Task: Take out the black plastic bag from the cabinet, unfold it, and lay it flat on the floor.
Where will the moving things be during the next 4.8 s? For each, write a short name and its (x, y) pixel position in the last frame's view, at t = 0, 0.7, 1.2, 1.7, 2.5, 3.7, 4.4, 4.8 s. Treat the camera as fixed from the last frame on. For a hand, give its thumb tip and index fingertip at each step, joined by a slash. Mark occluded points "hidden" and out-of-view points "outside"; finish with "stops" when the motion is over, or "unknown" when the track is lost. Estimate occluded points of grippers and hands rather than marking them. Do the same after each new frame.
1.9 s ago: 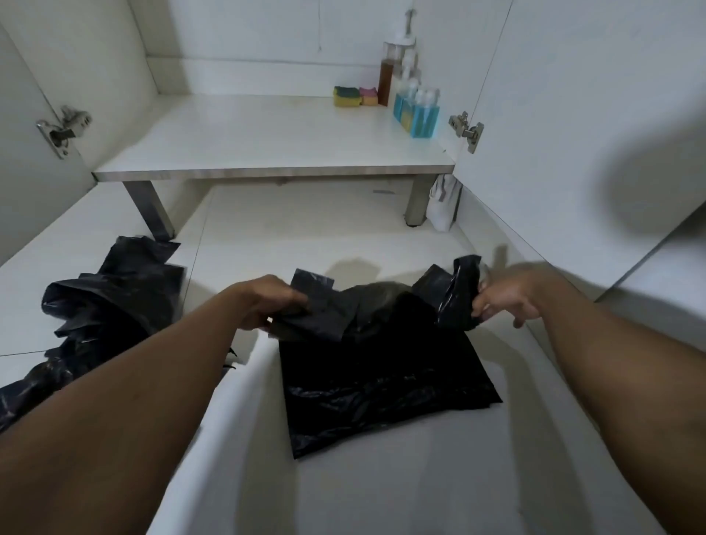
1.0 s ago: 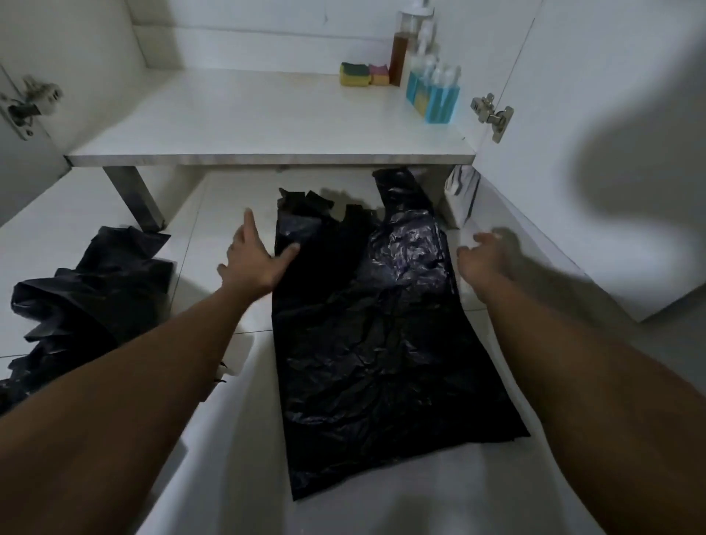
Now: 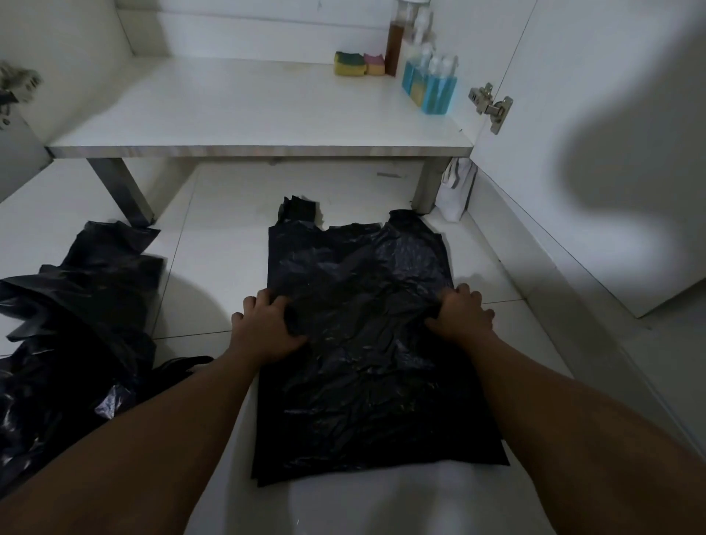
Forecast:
black plastic bag: (370, 344) (368, 327) (365, 310) (365, 309) (362, 310) (348, 302) (346, 297) (355, 308)
left hand: (310, 335)/(289, 301) (376, 311)/(353, 275) (376, 309)/(351, 279) (377, 309)/(351, 277) (377, 310)/(350, 279) (370, 302)/(351, 278) (372, 305)/(350, 274) (370, 312)/(352, 287)
right hand: (424, 317)/(441, 299) (400, 246)/(415, 234) (412, 216)/(409, 221) (438, 174)/(442, 167) (429, 193)/(441, 184) (279, 197)/(286, 199) (282, 181)/(283, 167) (292, 224)/(294, 224)

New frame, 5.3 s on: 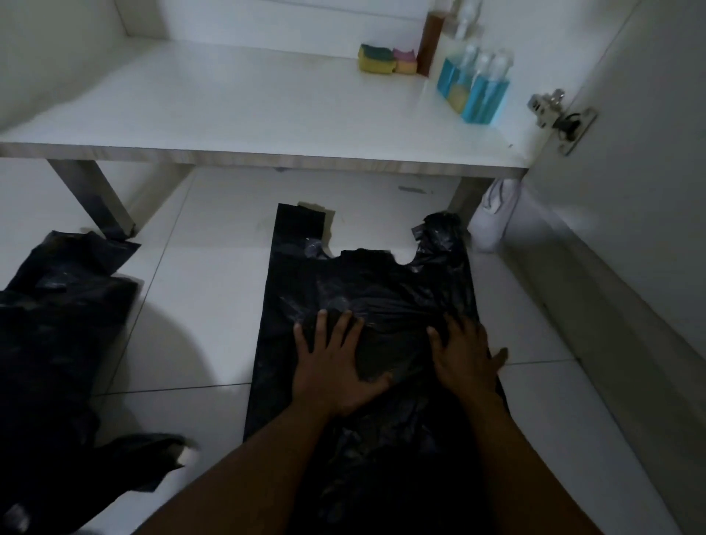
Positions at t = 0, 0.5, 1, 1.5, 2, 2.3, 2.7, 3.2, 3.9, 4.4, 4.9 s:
black plastic bag: (375, 386) (380, 404) stops
black plastic bag: hidden hidden hidden outside outside outside outside outside outside (302, 176) (426, 248)
left hand: (392, 371)/(361, 314) (384, 391)/(351, 344) (116, 319)/(100, 274) outside outside outside outside outside outside (110, 84)/(98, 106) (328, 307)/(313, 265)
right hand: (433, 326)/(445, 314) (416, 375)/(425, 357) (203, 321)/(220, 301) (26, 424)/(27, 442) (6, 315)/(7, 313) outside outside/(22, 335) (71, 147)/(32, 148) (189, 174)/(209, 188) (490, 78)/(517, 122) (578, 303)/(565, 291)

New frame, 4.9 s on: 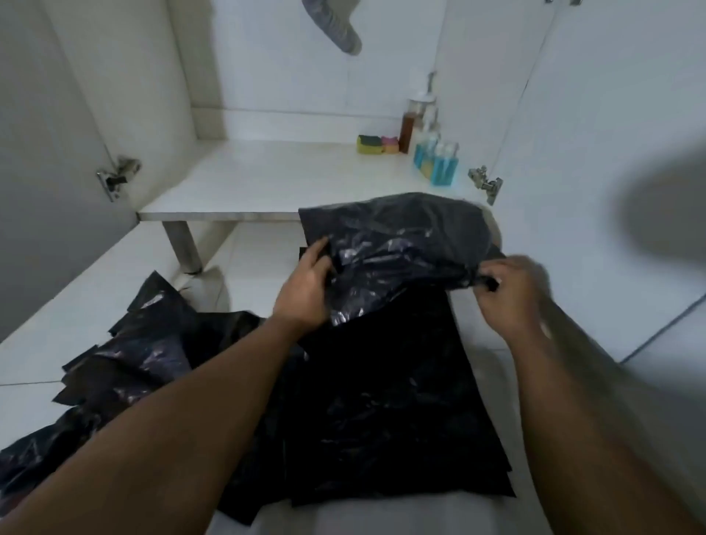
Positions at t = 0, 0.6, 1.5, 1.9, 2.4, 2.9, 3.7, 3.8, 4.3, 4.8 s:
black plastic bag: (397, 259) (389, 377) (376, 383) (378, 378) (377, 378) (376, 370) (378, 366) (381, 366) stops
left hand: (345, 294)/(336, 272) (327, 448)/(325, 421) (344, 453)/(327, 384) (350, 450)/(336, 381) (368, 359)/(350, 327) (344, 276)/(334, 291) (387, 348)/(379, 312) (386, 377)/(382, 326) (376, 388)/(375, 327) (374, 382)/(374, 325)
right hand: (482, 285)/(474, 279) (446, 406)/(474, 401) (387, 402)/(411, 376) (406, 407)/(426, 382) (403, 338)/(411, 330) (374, 349)/(390, 338) (401, 328)/(406, 321) (410, 322)/(410, 318) (417, 282)/(425, 273) (424, 260)/(423, 246)

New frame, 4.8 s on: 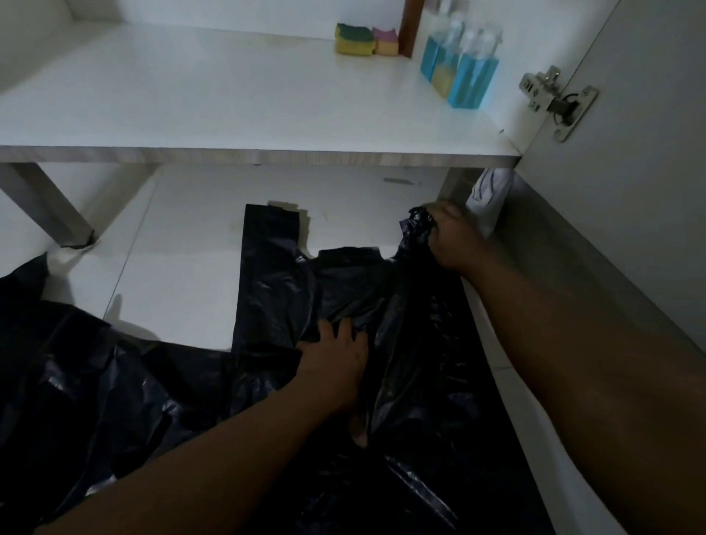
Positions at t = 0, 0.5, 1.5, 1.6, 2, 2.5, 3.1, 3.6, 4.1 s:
black plastic bag: (370, 386) (366, 399) (370, 411) (374, 412) (372, 418) (379, 401) stops
left hand: (355, 431)/(356, 333) (366, 445)/(366, 325) outside/(316, 426) outside/(314, 423) (293, 516)/(259, 457) outside outside outside outside
right hand: (434, 229)/(431, 206) (389, 406)/(384, 392) (508, 438)/(535, 412) (496, 451)/(519, 427) (519, 469)/(531, 443) (164, 418)/(183, 396) (107, 443)/(117, 429) (27, 351)/(48, 381) outside

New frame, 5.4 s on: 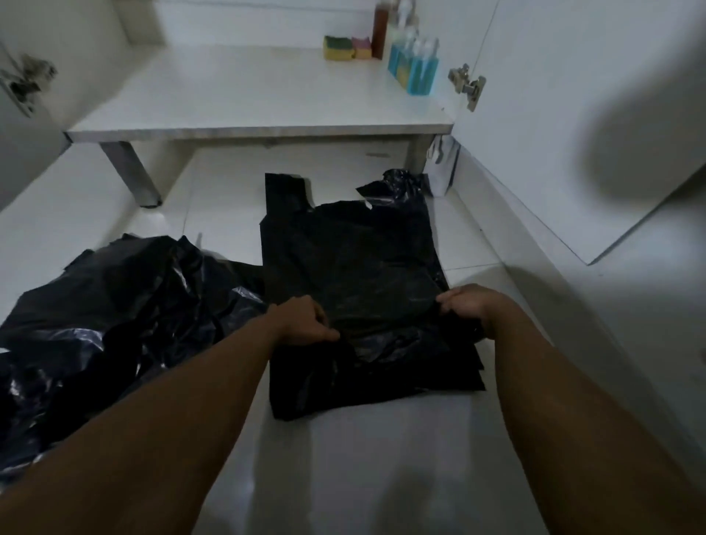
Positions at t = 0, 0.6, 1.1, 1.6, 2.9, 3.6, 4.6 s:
black plastic bag: (359, 298) (359, 293) (361, 299) (366, 299) (360, 276) stops
left hand: (340, 335)/(325, 339) (337, 356)/(323, 311) (343, 349)/(330, 312) (355, 288)/(340, 249) (359, 295)/(357, 239) stops
right hand: (441, 311)/(438, 310) (427, 312)/(433, 293) (411, 323)/(423, 317) (408, 267)/(412, 268) (406, 180)/(408, 174) (391, 193)/(400, 187) (404, 169)/(406, 160)

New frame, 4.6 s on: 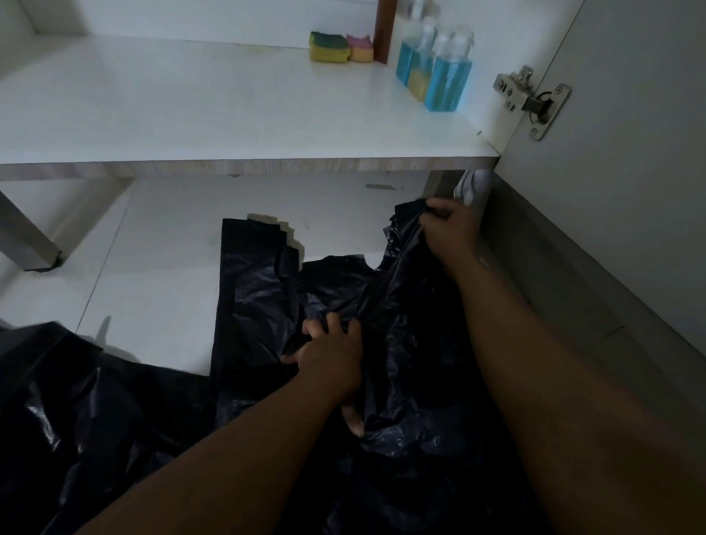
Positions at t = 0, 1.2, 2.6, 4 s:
black plastic bag: (359, 397) (356, 452) outside hidden
black plastic bag: hidden hidden outside (342, 494)
left hand: (357, 425)/(351, 316) (337, 420)/(304, 319) outside outside
right hand: (423, 217)/(424, 204) (398, 295)/(387, 289) outside (429, 476)/(436, 469)

